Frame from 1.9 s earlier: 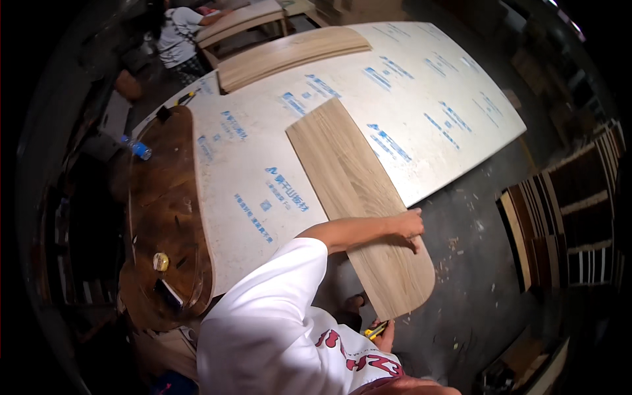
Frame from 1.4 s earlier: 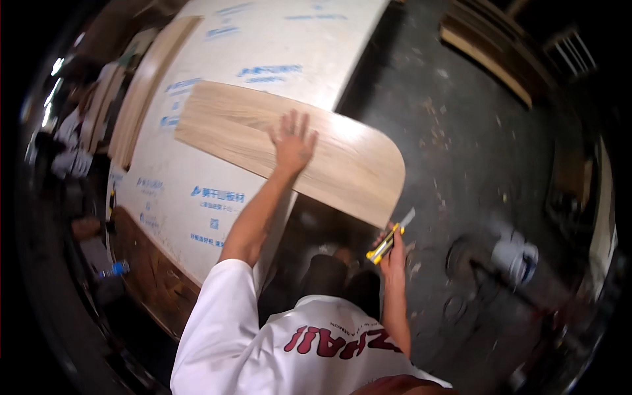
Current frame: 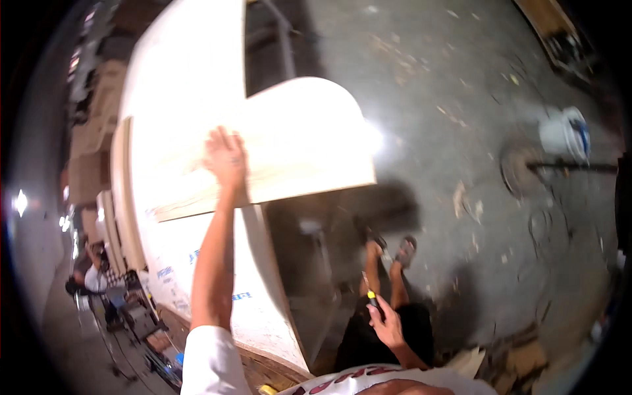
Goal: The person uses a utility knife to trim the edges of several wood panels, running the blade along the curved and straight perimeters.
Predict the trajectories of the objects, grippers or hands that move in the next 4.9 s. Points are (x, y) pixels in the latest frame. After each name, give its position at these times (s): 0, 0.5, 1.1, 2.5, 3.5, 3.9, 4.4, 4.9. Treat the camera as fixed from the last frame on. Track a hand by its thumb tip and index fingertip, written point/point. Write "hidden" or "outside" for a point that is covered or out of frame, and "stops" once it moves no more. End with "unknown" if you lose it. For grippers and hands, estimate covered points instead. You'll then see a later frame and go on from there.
yellow and black utility knife: (373, 298) (411, 213) (381, 222) (393, 196) (393, 161) (401, 172) (396, 154) (380, 126)
right hand: (368, 309)/(373, 296) (404, 234)/(421, 210) (374, 240)/(388, 220) (395, 215)/(396, 195) (402, 180)/(397, 158) (409, 190)/(404, 168) (406, 173)/(401, 150) (392, 142)/(384, 118)

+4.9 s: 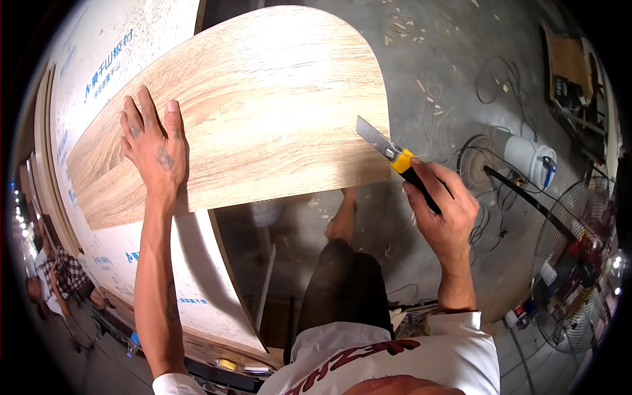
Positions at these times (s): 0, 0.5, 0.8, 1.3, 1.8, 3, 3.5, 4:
yellow and black utility knife: (404, 163) (406, 105) (402, 69) (365, 24) (279, 8) (98, 116) (65, 150) outside
light wood panel with one rounded corner: (236, 124) (230, 124) (215, 124) (199, 119) (187, 124) (152, 151) (153, 161) (153, 154)
right hand: (409, 186)/(417, 163) (415, 128)/(418, 102) (416, 90)/(410, 60) (389, 36)/(361, 11) (309, 6)/outside (99, 112)/(98, 107) (66, 149)/(66, 140) outside

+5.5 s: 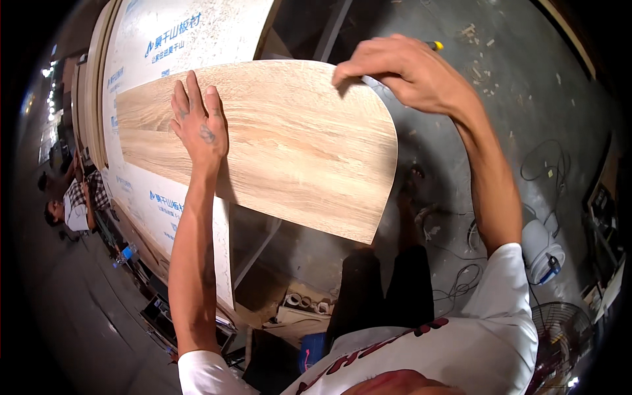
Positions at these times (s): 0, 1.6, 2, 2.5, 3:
yellow and black utility knife: (432, 46) (482, 87) (417, 258) (436, 217) (411, 234)
light wood panel with one rounded corner: (262, 140) (273, 124) (273, 118) (247, 133) (246, 153)
left hand: (214, 89)/(193, 73) (219, 79)/(192, 64) (218, 78)/(192, 64) (381, 267)/(390, 249) (208, 157)/(183, 164)
right hand: (375, 72)/(337, 77) (405, 95)/(372, 92) (376, 266)/(359, 262) (463, 166)/(441, 153) (383, 189)/(395, 153)

